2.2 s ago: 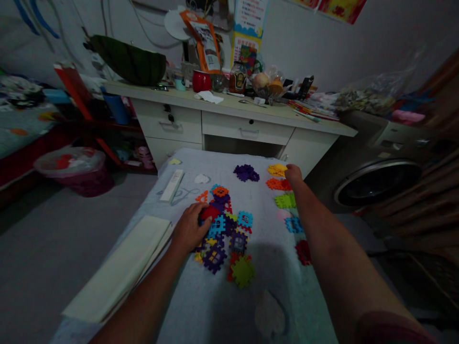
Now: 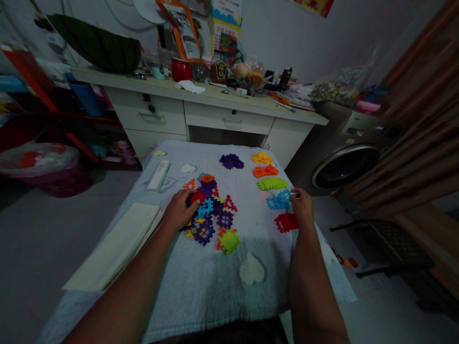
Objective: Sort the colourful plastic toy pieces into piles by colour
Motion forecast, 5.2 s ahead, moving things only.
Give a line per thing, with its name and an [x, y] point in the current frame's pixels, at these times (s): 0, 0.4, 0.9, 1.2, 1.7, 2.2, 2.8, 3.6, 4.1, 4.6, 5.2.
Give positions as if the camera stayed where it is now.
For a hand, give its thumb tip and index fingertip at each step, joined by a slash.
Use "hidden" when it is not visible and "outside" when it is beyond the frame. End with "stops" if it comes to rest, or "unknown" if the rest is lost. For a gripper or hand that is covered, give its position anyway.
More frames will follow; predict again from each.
red triangular toy piece: [229, 204] [229, 204] [228, 204] [230, 202] [262, 200] [279, 220] hidden hidden hidden hidden hidden
purple window toy piece: [225, 220] [225, 220] [225, 220] [225, 220] [225, 220] [225, 220] [225, 220] [234, 194] [230, 167] [226, 164] [226, 163]
right hand: [293, 196]/[290, 191] [288, 195]/[286, 191] [231, 209]/[230, 202] [236, 207]/[232, 203] [268, 206]/[263, 197] [281, 224]/[280, 221] [230, 223]/[229, 210] [240, 190]/[240, 197] [231, 168]/[231, 169] [227, 174]/[225, 169] [220, 183]/[214, 181]

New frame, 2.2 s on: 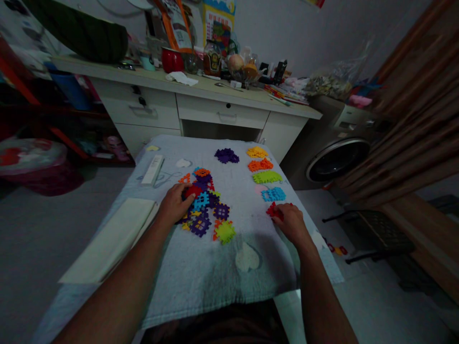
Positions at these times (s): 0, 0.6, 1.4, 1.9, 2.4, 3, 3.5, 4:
purple window toy piece: [222, 211] [222, 211] [229, 187] [225, 162] [221, 158] stops
orange square toy piece: [202, 172] [202, 172] [202, 172] [202, 172] [202, 172] [208, 174] [236, 161] [259, 162]
right hand: [275, 215]/[274, 213] [226, 216]/[224, 203] [235, 183]/[235, 190] [226, 162]/[226, 163] [222, 169]/[220, 164] [215, 177]/[210, 175] [241, 162]/[242, 159] [266, 159]/[264, 161]

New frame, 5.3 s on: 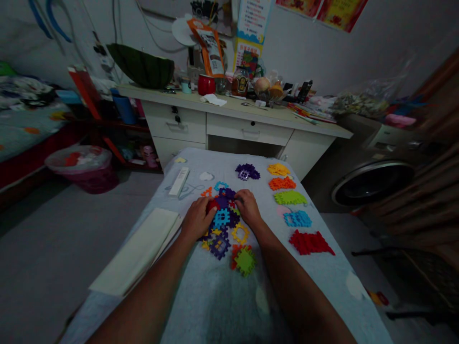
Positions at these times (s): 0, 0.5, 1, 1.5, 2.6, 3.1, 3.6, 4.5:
purple square toy piece: [228, 194] [247, 179] [245, 173] hidden hidden hidden hidden hidden
purple frame toy piece: hidden [224, 192] [224, 192] [224, 192] [233, 191] [247, 173] [247, 170] hidden
right hand: [237, 201]/[233, 199] [253, 181]/[252, 181] [251, 172]/[253, 171] unknown

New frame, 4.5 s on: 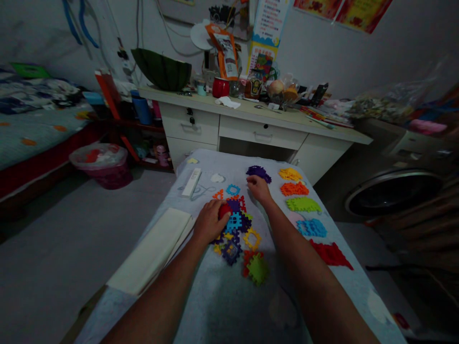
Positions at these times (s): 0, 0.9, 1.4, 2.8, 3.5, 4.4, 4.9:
light blue frame toy piece: [233, 190] [255, 198] [258, 206] hidden hidden hidden hidden
yellow frame toy piece: [252, 239] [252, 239] [252, 239] [252, 238] [261, 237] [285, 198] [288, 173]
right hand: [250, 185]/[246, 180] [261, 198]/[256, 195] [255, 212]/[255, 198] [252, 238]/[251, 227] [264, 236]/[257, 224] [288, 200]/[287, 197] [291, 176]/[287, 174]

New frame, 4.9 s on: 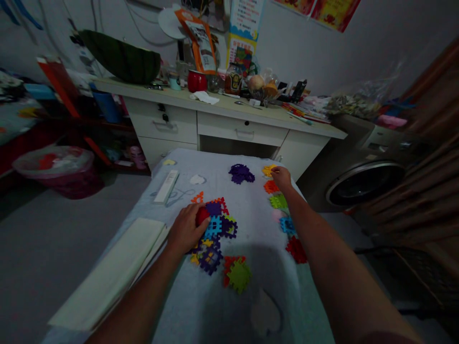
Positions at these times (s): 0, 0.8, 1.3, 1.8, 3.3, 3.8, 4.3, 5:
red flat toy piece: [222, 204] [222, 204] [222, 204] [224, 204] [300, 249] [295, 248] [297, 261] [308, 270]
left hand: [208, 218]/[206, 206] [208, 218]/[207, 206] [208, 214]/[205, 204] [207, 219]/[206, 205] [203, 219]/[205, 204] [203, 219]/[205, 205] [203, 219]/[205, 205] [197, 215]/[202, 202]
right hand: [274, 174]/[270, 171] [274, 175]/[269, 170] [226, 208]/[220, 199] [225, 212]/[221, 198] [312, 253]/[306, 250] [293, 248]/[293, 242] [288, 247]/[287, 239] [216, 240]/[214, 220]

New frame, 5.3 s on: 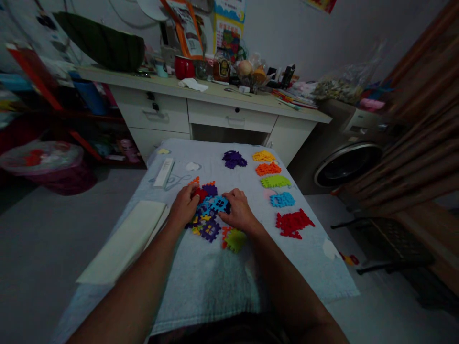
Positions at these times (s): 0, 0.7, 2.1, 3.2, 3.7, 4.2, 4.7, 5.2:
light blue window toy piece: [219, 204] [254, 192] hidden hidden hidden hidden hidden hidden
purple frame toy piece: [227, 209] [244, 211] [244, 205] [233, 173] [236, 164] hidden hidden hidden
right hand: [219, 213]/[220, 196] [254, 200]/[254, 186] [243, 213]/[241, 201] [236, 169]/[234, 173] [239, 167]/[243, 165] [238, 181]/[235, 176] [214, 197]/[215, 181] [215, 197]/[212, 181]

